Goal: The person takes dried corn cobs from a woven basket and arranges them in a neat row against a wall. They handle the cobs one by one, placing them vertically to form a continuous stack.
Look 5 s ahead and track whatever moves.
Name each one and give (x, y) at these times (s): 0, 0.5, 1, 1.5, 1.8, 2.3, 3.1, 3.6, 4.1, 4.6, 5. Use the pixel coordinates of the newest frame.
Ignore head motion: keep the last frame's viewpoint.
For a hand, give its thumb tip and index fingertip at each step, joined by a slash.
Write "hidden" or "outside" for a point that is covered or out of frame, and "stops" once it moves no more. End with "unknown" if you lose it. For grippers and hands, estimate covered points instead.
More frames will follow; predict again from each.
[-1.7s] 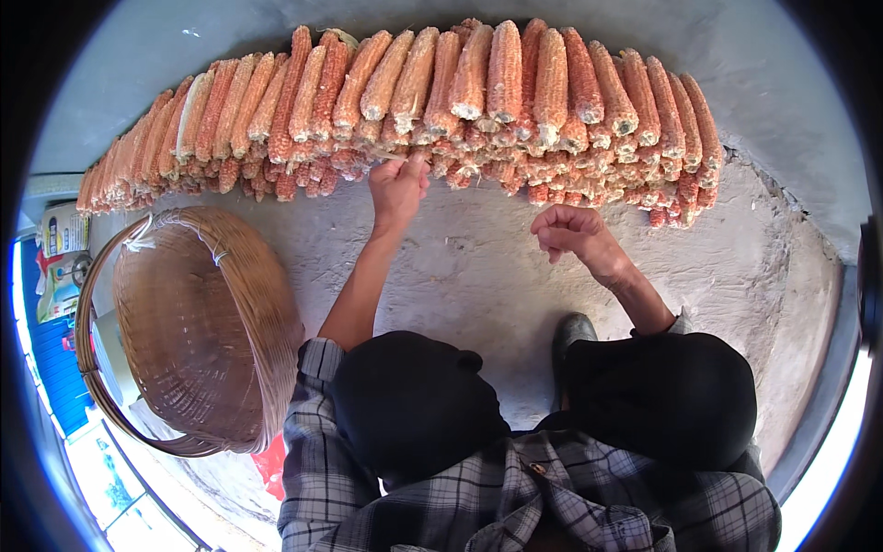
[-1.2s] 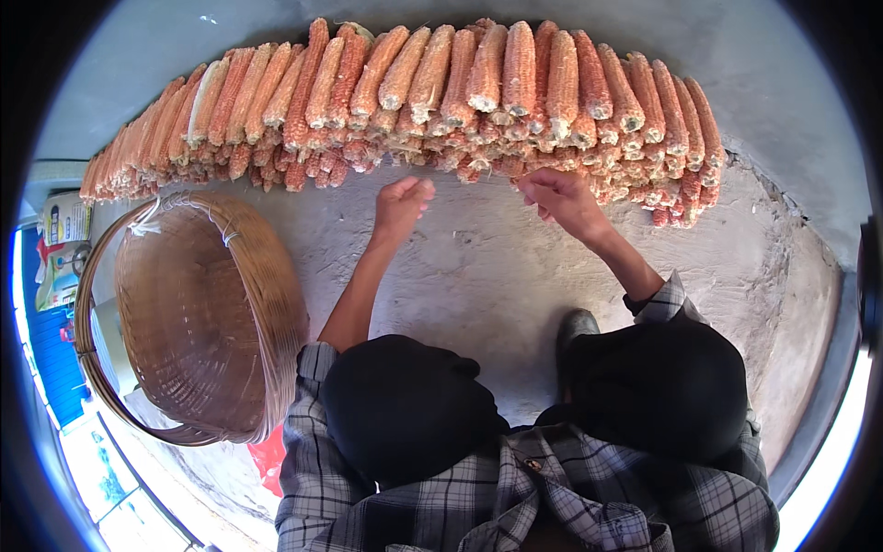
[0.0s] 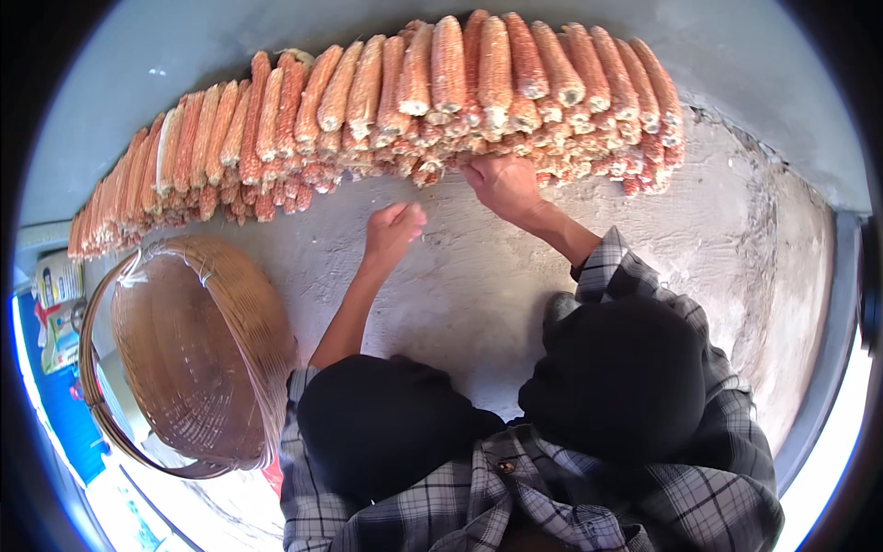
left hand: (422, 205)/(427, 215) (423, 280)/(433, 289) (401, 266)/(411, 271) (507, 117)/(489, 47) (511, 135)/(514, 62) (503, 134)/(493, 54) (467, 123)/(455, 52) (480, 127)/(475, 69) (477, 123)/(476, 67) (478, 126)/(476, 71) (539, 155)/(570, 86)
right hand: (467, 170)/(477, 172) (535, 151)/(541, 169) (576, 129)/(571, 149) (546, 44)/(542, 18) (551, 58)/(539, 37) (550, 52)/(536, 37) (552, 18)/outside (523, 9)/(543, 13) (518, 19)/(546, 32) (508, 19)/(515, 10) (508, 13)/(505, 30)

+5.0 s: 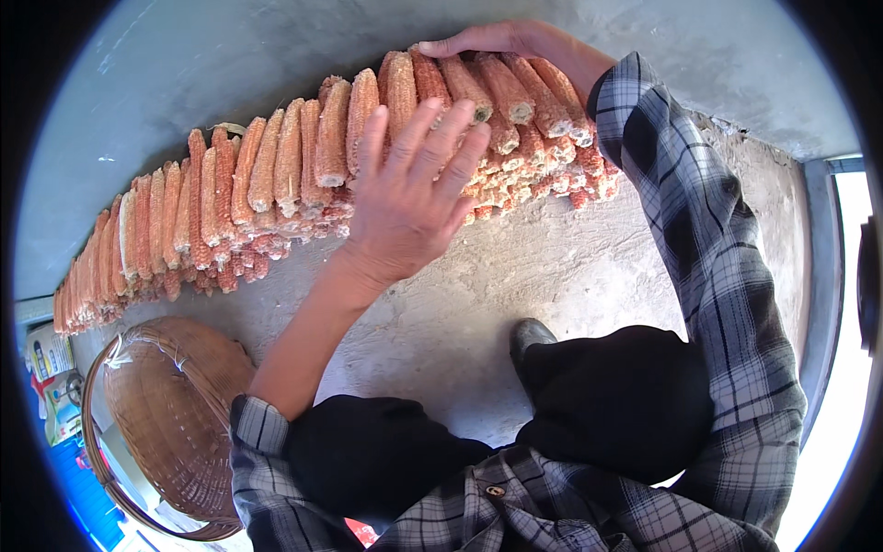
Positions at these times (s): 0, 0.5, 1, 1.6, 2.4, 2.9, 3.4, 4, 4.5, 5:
left hand: (465, 197)/(479, 122) (476, 182)/(462, 95) (481, 176)/(466, 91) (472, 187)/(460, 105) (476, 159)/(486, 101) (434, 132)/(417, 61) (436, 172)/(435, 101) (441, 173)/(448, 105) (435, 174)/(416, 84) (141, 451)/(111, 436)
right hand: (415, 50)/(422, 64) (419, 55)/(425, 69) (418, 53)/(426, 65) (415, 41)/(430, 52) (500, 157)/(486, 82) (510, 133)/(505, 44) (497, 154)/(469, 95) (491, 148)/(469, 89) (486, 149)/(465, 79) (494, 348)/(477, 339)

